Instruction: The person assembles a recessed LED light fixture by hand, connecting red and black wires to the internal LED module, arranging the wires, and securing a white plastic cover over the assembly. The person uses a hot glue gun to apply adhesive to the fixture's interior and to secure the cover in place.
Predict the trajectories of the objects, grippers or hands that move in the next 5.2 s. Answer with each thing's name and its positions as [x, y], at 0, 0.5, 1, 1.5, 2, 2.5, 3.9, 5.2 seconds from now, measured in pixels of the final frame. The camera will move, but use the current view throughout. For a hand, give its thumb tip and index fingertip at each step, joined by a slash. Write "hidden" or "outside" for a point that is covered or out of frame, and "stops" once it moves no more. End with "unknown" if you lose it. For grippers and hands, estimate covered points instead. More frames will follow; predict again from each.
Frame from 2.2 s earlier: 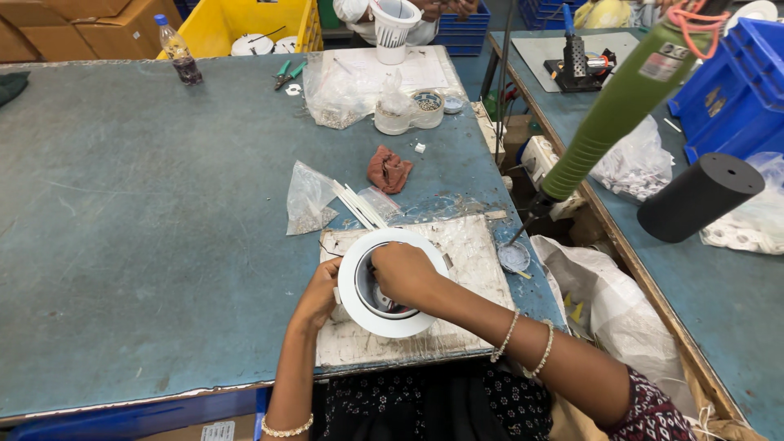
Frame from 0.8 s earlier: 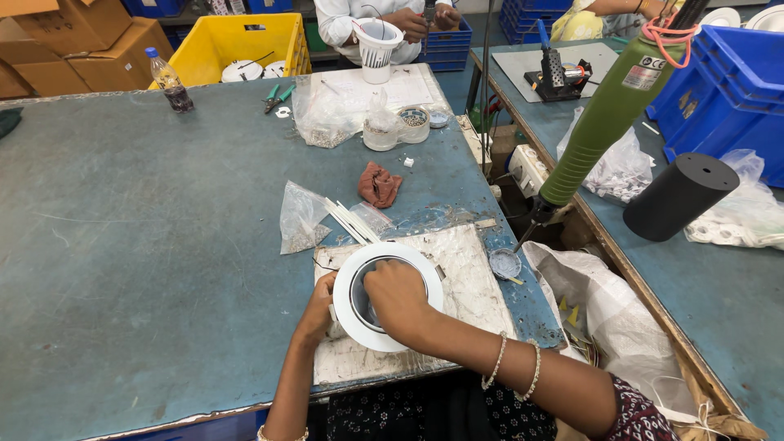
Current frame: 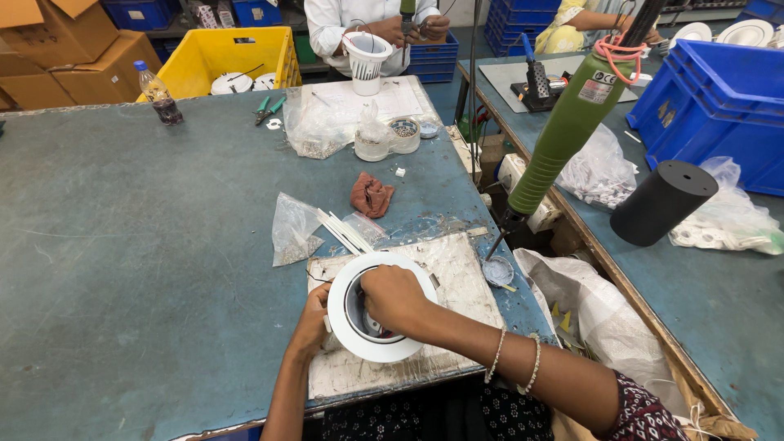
white round recessed LED light fixture: [382, 306] [379, 308] [392, 327] [385, 341] [389, 333] [389, 323] [375, 319] [370, 322]
left hand: [349, 301]/[353, 287] [313, 275]/[315, 273] [302, 251]/[299, 246] [376, 329]/[374, 323] [366, 331]/[368, 321] [369, 319]/[371, 312] [376, 308]/[373, 295] [364, 324]/[365, 315]
right hand: [373, 298]/[375, 299] [369, 269]/[372, 255] [413, 298]/[415, 273] [406, 315]/[411, 291] [408, 306]/[410, 286] [409, 306]/[407, 293] [390, 316]/[379, 313] [382, 319]/[372, 316]

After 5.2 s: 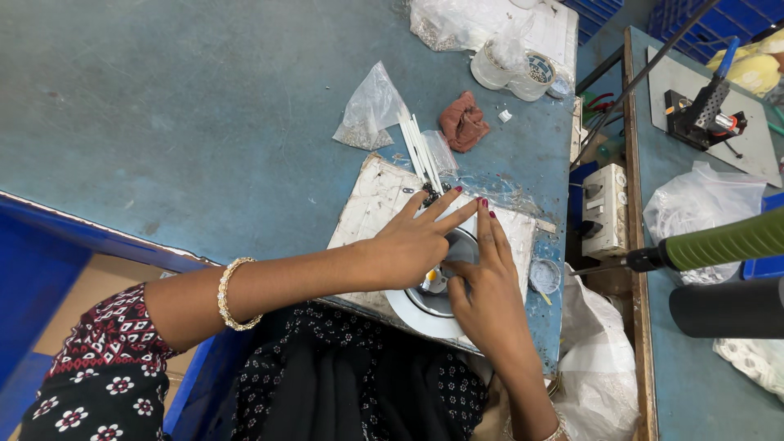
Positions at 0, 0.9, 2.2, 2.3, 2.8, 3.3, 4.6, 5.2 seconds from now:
white round recessed LED light fixture: [439, 272] [458, 279] [445, 273] [444, 273] [443, 273] [447, 279] stops
thin white wire sleeve: hidden hidden [427, 151] [425, 150] [499, 104] [639, 121] [609, 155] [579, 161]
left hand: [423, 266]/[428, 258] [428, 272]/[433, 265] [440, 232]/[452, 237] [443, 233]/[456, 236] [456, 214]/[470, 215] [491, 177]/[501, 178] [513, 199]/[511, 197] [515, 204]/[497, 181]
right hand: [455, 279]/[443, 267] [466, 289]/[471, 287] [436, 164]/[438, 164] [427, 165]/[440, 166] [496, 119]/[489, 124] [566, 145]/[577, 131] [543, 187]/[537, 172] [537, 182]/[526, 180]

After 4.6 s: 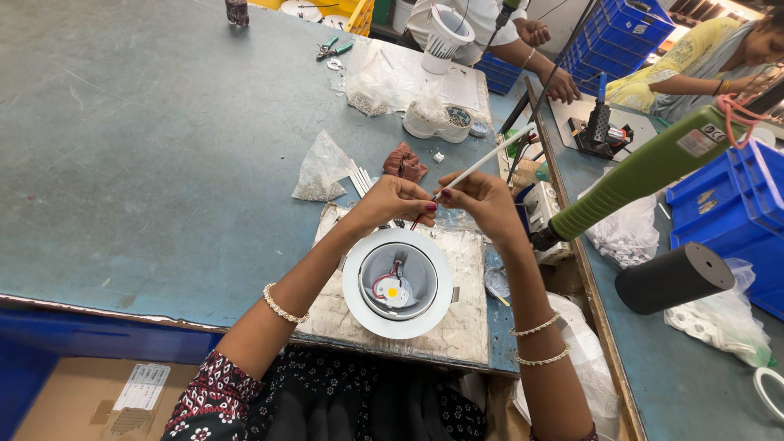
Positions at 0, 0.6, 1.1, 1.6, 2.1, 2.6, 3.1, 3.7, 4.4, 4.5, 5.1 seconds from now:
thin white wire sleeve: [485, 159] [472, 170] [478, 167] [408, 202] [421, 208] [405, 203] [403, 204] [403, 209] [415, 210] [417, 207] [427, 211]
left hand: [430, 205]/[431, 205] [432, 208]/[415, 194] [427, 206]/[425, 198] [388, 226]/[396, 223] [413, 332]/[416, 306] [390, 315]/[409, 302] [389, 316]/[408, 305] [394, 314]/[406, 307] [412, 317]/[431, 304] [414, 316]/[432, 304] [421, 315]/[436, 306]
right hand: [447, 191]/[443, 182] [446, 190]/[441, 192] [438, 197]/[434, 196] [402, 240]/[395, 243] [406, 245]/[395, 245] [408, 246]/[399, 241] [408, 246]/[400, 242] [417, 247]/[406, 245] [409, 241]/[402, 251] [412, 243]/[403, 251] [417, 250]/[407, 247]

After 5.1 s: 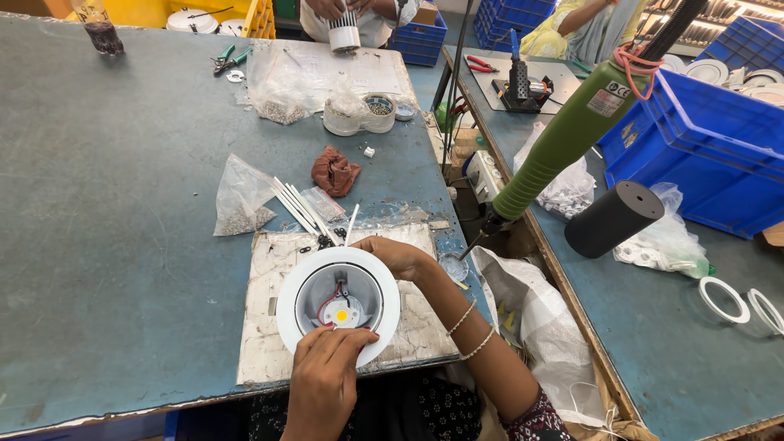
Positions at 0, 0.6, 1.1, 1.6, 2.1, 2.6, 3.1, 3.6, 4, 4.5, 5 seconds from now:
white round recessed LED light fixture: [338, 306] [339, 308] [329, 310] [329, 311] [326, 313] [324, 315] stops
thin white wire sleeve: [352, 224] [335, 230] [342, 221] [325, 225] [354, 226] [318, 224] [333, 226] [337, 218] [340, 221] [318, 228] [331, 225]
left hand: [356, 349]/[369, 337] [357, 349]/[371, 336] [346, 357]/[358, 342] [343, 357]/[355, 343] [338, 360]/[351, 346] [336, 361]/[348, 349] [338, 362]/[348, 351] [336, 366]/[348, 355] stops

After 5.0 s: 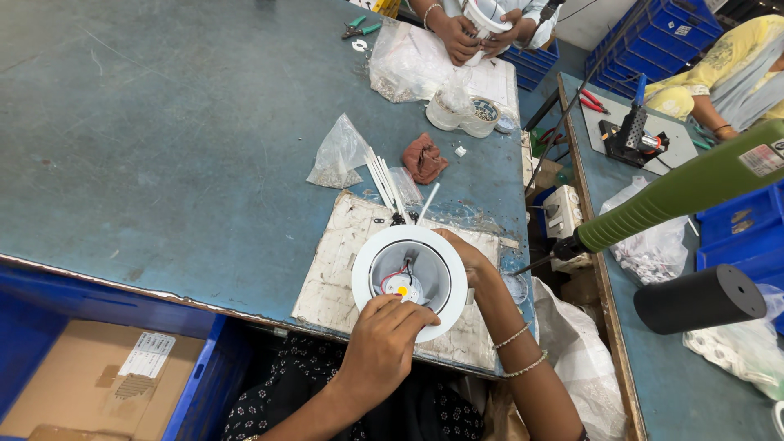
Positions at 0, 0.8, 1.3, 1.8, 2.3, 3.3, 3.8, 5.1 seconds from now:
thin white wire sleeve: [429, 203] [436, 198] [425, 198] [406, 207] [435, 199] [431, 200] [409, 205] [421, 202]
left hand: [416, 329]/[432, 320] [412, 326]/[427, 318] [410, 326]/[425, 318] [411, 326]/[424, 318] [410, 327]/[425, 318] [408, 323]/[421, 315] [404, 328]/[422, 317] [399, 319]/[415, 309]

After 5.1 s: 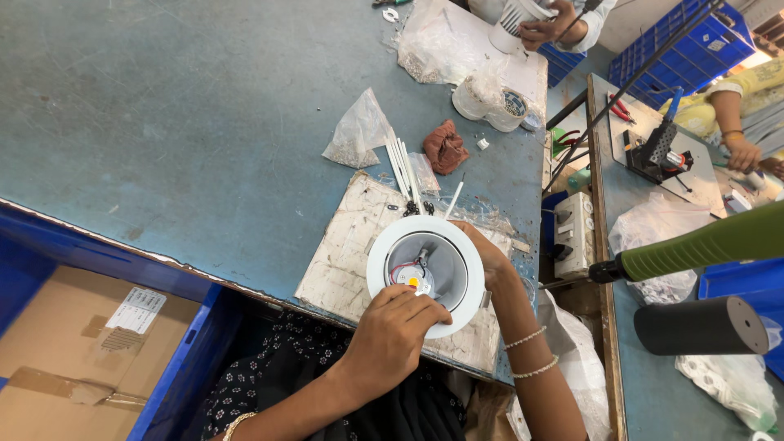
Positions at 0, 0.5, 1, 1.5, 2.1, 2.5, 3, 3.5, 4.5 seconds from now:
white round recessed LED light fixture: [425, 274] [426, 277] [427, 275] [435, 287] [452, 307] [449, 298] [450, 298] [448, 293] [440, 273]
thin white wire sleeve: [454, 200] [450, 201] [496, 224] stops
left hand: [423, 326]/[442, 318] [421, 331]/[444, 322] [404, 267]/[404, 257] [415, 277]/[418, 262] [440, 286]/[442, 280] [437, 280]/[438, 275] [429, 279]/[424, 281] [428, 282]/[423, 282] [424, 276]/[425, 274]
right hand: [437, 235]/[425, 234] [438, 235]/[427, 237] [494, 220]/[493, 218] [440, 281]/[440, 271] [460, 300]/[462, 285] [462, 309]/[460, 300] [460, 306]/[458, 301] [462, 300]/[450, 280] [454, 278]/[457, 291]

